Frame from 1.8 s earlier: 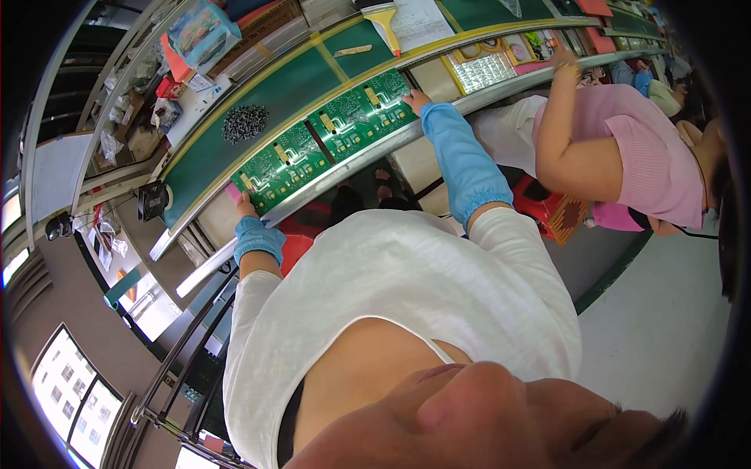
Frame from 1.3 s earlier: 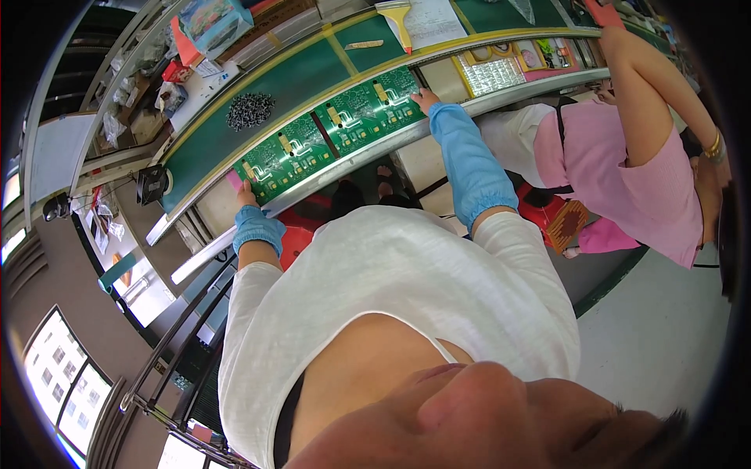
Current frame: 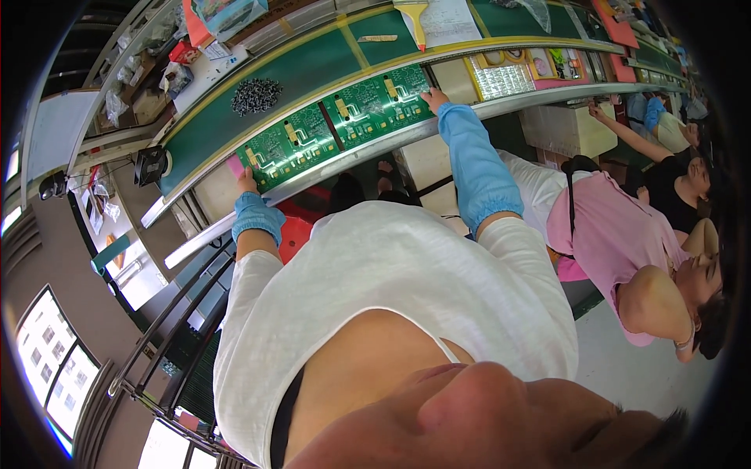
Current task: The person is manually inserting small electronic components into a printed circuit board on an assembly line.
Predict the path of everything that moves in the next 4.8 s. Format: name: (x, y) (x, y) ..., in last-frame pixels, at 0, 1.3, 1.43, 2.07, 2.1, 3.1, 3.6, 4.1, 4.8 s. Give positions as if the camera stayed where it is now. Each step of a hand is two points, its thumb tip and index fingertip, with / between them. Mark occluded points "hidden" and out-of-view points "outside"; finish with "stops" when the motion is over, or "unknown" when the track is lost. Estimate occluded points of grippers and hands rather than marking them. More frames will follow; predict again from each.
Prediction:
green circuit board: (378, 106) (379, 102) (395, 98) (472, 76) (471, 78) (309, 149) stops
green circuit board: (289, 147) (284, 147) (283, 147) (280, 151) (280, 152) (222, 194) stops
left hand: (247, 164)/(250, 164) (335, 149)/(321, 129) (347, 149)/(332, 128) (341, 155)/(329, 134) (340, 155)/(328, 134) (286, 149)/(288, 147) (241, 92)/(255, 91) (230, 126)/(224, 126) (238, 179)/(238, 177)
right hand: (416, 92)/(427, 90) (372, 143)/(366, 121) (395, 133)/(392, 111) (463, 95)/(479, 82) (462, 96)/(479, 82) (330, 189)/(327, 184) (269, 266)/(261, 253) (267, 344)/(262, 345) (325, 251)/(325, 246)

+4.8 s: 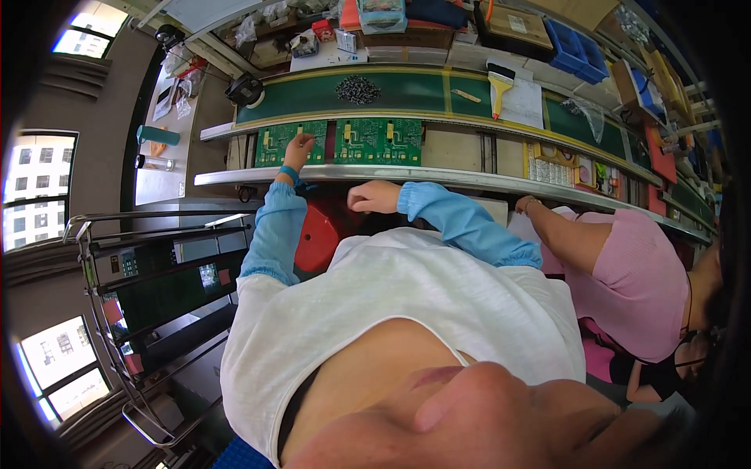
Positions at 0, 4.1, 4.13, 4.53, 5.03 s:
grounding cord alligator clip: hidden (305, 211) (308, 212) (298, 192) (264, 193)
left hand: (311, 137)/(312, 137) (298, 214)/(304, 211) (300, 214)/(307, 209) (296, 196)/(299, 191) (267, 195)/(271, 193)
right hand: (354, 213)/(354, 213) (313, 234)/(309, 235) (313, 235)/(309, 236) (307, 228)/(300, 227) (379, 152)/(379, 144)

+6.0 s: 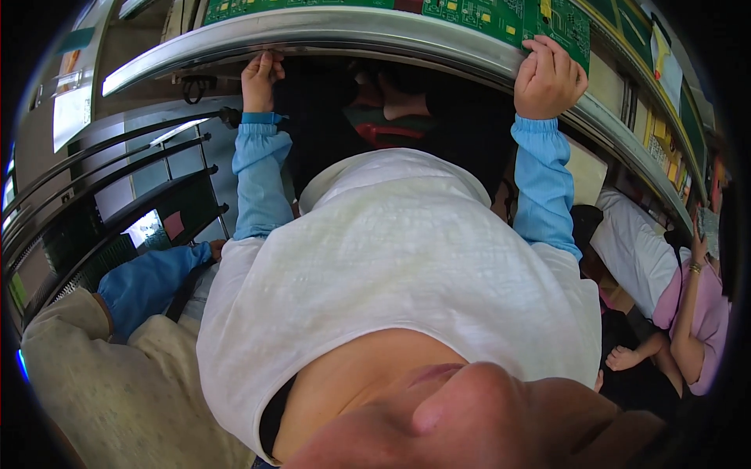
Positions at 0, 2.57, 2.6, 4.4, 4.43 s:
left hand: (269, 56)/(280, 56) outside outside (566, 32)/(551, 23) (567, 29)/(551, 21)
right hand: (535, 51)/(528, 43) outside outside outside outside

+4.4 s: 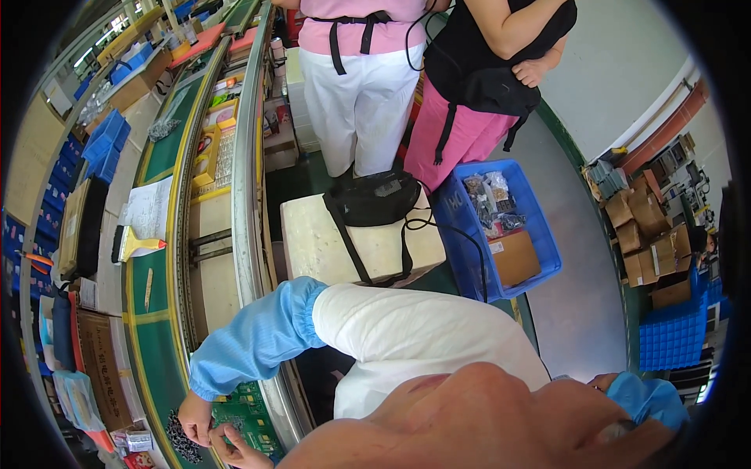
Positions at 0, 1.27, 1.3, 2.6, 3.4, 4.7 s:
right hand: (189, 436)/(187, 434) (214, 451)/(213, 454) (214, 451)/(213, 454) (217, 448)/(216, 453) stops

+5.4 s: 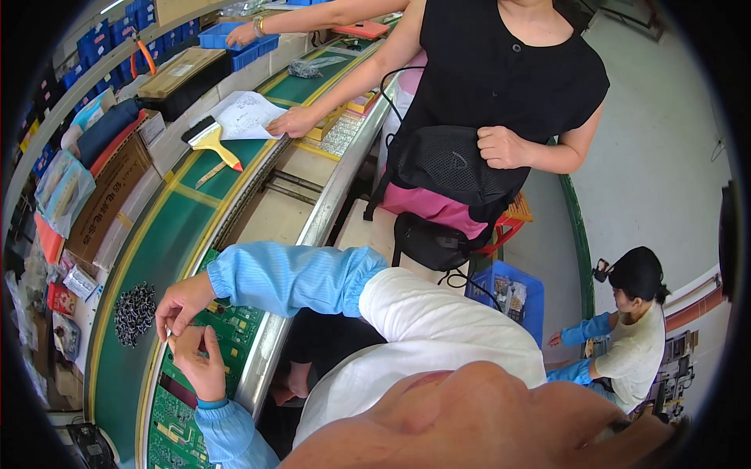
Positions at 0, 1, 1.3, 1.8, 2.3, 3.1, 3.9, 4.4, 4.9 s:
left hand: (209, 329)/(208, 339) (209, 327)/(209, 334) (210, 323)/(207, 328) (159, 367)/(151, 362) (129, 337)/(126, 335) (130, 346)/(127, 344) (140, 344)/(136, 346) stops
right hand: (178, 339)/(166, 341) (178, 336)/(166, 339) (173, 329)/(162, 331) (207, 267)/(209, 258) (179, 273)/(173, 270) (164, 270)/(161, 267) (163, 285)/(160, 282) (202, 273)/(195, 272) (211, 273)/(202, 271)

